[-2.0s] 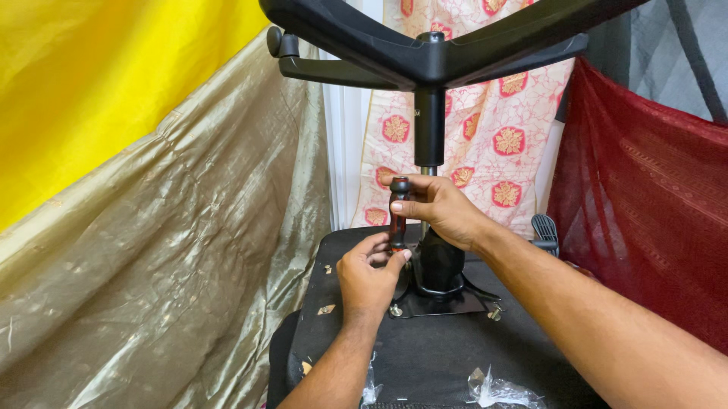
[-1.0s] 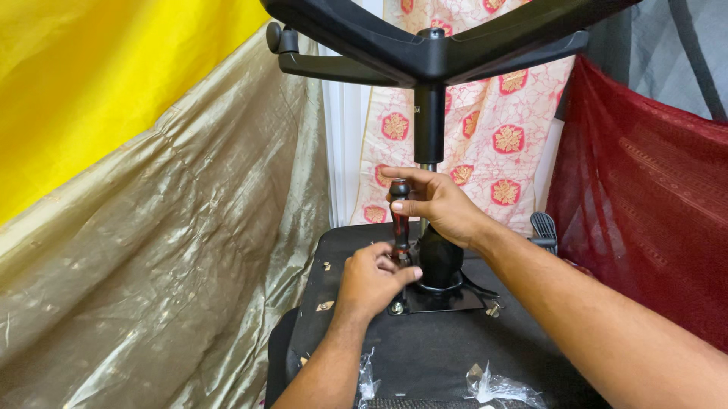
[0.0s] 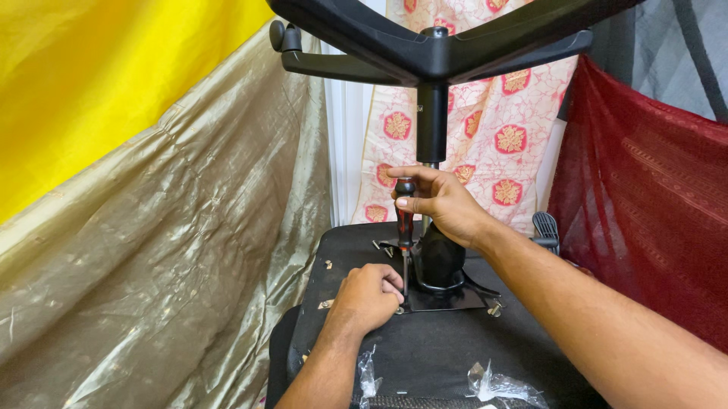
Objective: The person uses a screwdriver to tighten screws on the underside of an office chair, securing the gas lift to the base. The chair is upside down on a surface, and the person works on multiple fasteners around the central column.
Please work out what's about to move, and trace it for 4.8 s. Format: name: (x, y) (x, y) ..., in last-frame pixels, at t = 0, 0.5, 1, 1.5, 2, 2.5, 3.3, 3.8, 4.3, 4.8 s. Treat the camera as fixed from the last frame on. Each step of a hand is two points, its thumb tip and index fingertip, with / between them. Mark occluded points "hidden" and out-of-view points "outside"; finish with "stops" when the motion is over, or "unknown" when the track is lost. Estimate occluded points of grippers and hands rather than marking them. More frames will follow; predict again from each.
black and red screwdriver: (405, 229) (407, 228) (410, 227) (407, 230) (403, 231) (403, 233) (408, 233) (414, 228) (433, 227) (540, 225)
flat metal washer: (399, 310) (409, 320) (452, 323) stops
left hand: (391, 297)/(399, 288) (409, 314)/(404, 283) (424, 318)/(405, 261) (393, 289)/(390, 269) (409, 311)/(398, 277) (412, 289)/(404, 287) (418, 278)/(414, 292) (427, 299)/(424, 279) (443, 295)/(442, 278) (538, 284)/(534, 273)
right hand: (399, 206)/(389, 176) (402, 202)/(392, 174) (403, 199)/(393, 172) (400, 205)/(392, 181) (395, 206)/(388, 188) (394, 206)/(390, 193) (399, 199)/(394, 195) (410, 188)/(396, 182) (430, 188)/(413, 176) (561, 197)/(534, 160)

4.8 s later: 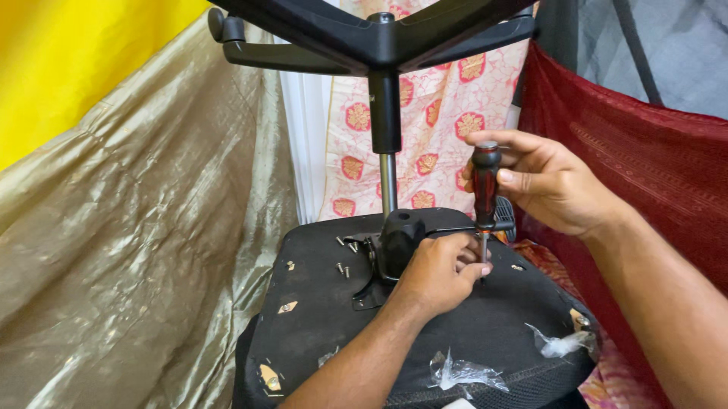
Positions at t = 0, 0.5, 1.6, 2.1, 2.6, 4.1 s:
black and red screwdriver: (485, 208) (570, 216) (580, 223) (593, 220) (599, 218) (595, 224)
left hand: (488, 267)/(484, 256) (570, 282)/(560, 274) (581, 290)/(579, 278) (586, 287)/(588, 281) (595, 294)/(573, 283) (588, 290)/(582, 274)
right hand: (500, 179)/(474, 142) (567, 187)/(558, 143) (584, 187)/(569, 155) (615, 173)/(595, 149) (599, 170)/(594, 148) (605, 173)/(599, 155)

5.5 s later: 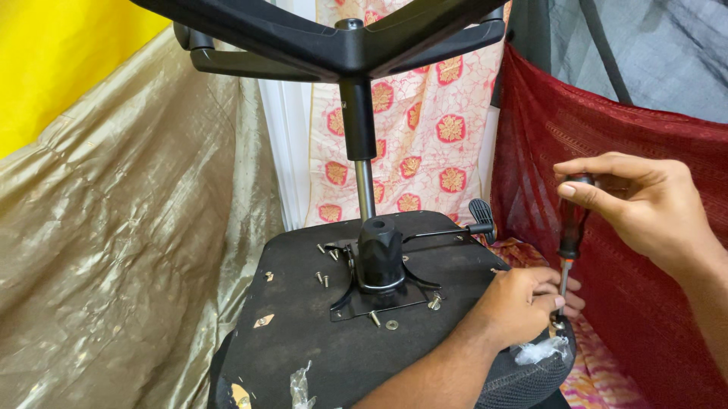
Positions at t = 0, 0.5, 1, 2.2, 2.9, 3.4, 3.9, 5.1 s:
black and red screwdriver: (570, 239) (568, 240) (589, 244) (593, 248) (590, 244) (589, 247) (583, 240) (572, 240)
left hand: (560, 299)/(577, 290) (569, 302)/(567, 296) (561, 310)/(570, 291) (546, 310)/(564, 298) (548, 315)/(561, 299) (553, 321)/(568, 306) (553, 317)/(572, 304) (546, 315)/(550, 305)
right hand: (566, 191)/(564, 169) (596, 175)/(565, 170) (616, 158)/(602, 175) (632, 165)/(629, 200) (612, 155)/(606, 186) (619, 161)/(622, 197) (610, 158)/(591, 176) (590, 158)/(580, 179)

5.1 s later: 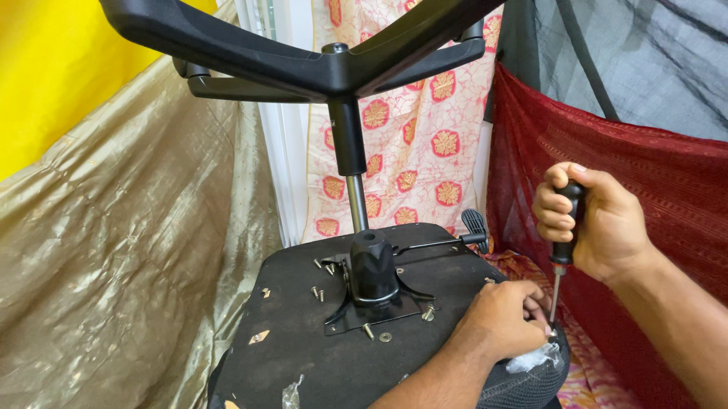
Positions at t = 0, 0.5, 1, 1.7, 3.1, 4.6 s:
black and red screwdriver: (562, 248) (564, 248) (563, 246) (564, 246) (571, 260) (577, 256)
left hand: (540, 323)/(544, 313) (562, 325)/(563, 309) (560, 324)/(548, 309) (560, 329)/(555, 308) (565, 333)/(551, 320) (564, 324)/(557, 319)
right hand: (576, 168)/(567, 188) (576, 163)/(574, 188) (567, 174)/(551, 173) (572, 185)/(561, 168) (606, 197)/(566, 193) (585, 207)/(578, 195)

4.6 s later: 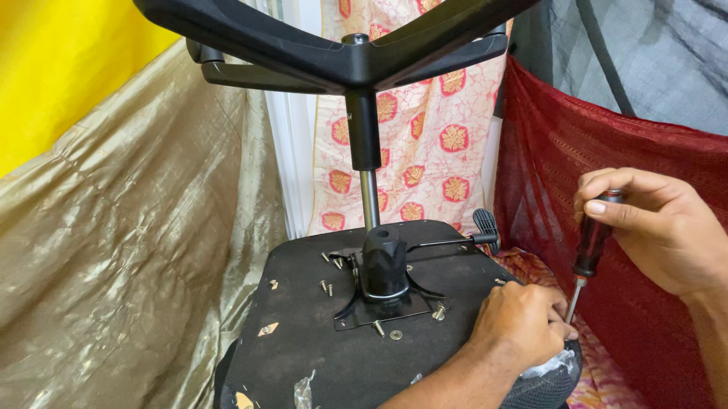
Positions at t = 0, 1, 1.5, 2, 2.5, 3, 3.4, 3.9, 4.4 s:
black and red screwdriver: (587, 257) (467, 234) (421, 203) (425, 190) (442, 186) (413, 190) (411, 194) (402, 205) (402, 207)
left hand: (571, 325)/(564, 319) (450, 310)/(447, 300) (404, 267)/(406, 262) (399, 246)/(394, 244) (374, 241)/(375, 236) (399, 230)/(404, 228) (405, 254)/(407, 228) (401, 257)/(407, 239) (404, 260)/(412, 245)
right hand: (597, 208)/(591, 195) (471, 200)/(451, 168) (422, 180)/(416, 141) (434, 163)/(434, 134) (451, 158)/(455, 132) (409, 174)/(409, 144) (402, 179)/(404, 154) (393, 193)/(394, 168) (389, 191)/(389, 160)

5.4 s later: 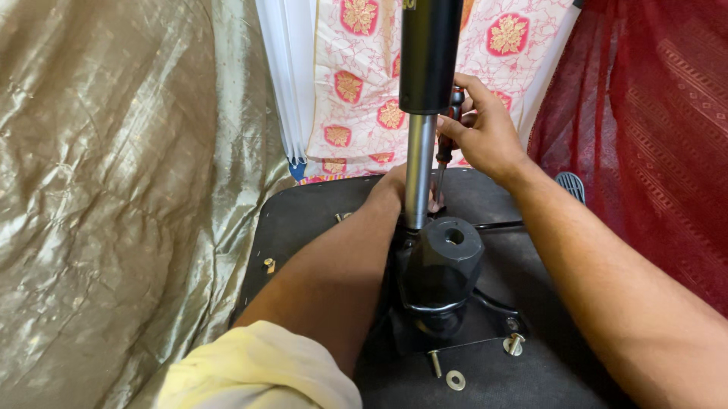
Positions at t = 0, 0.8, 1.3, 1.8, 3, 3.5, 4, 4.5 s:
right hand: (437, 124)/(441, 80) (426, 123)/(425, 85) (434, 109)/(434, 81) (441, 110)/(439, 86) (442, 101)/(429, 85) (436, 103)/(431, 89) (443, 105)/(440, 91) (469, 106)/(459, 88)

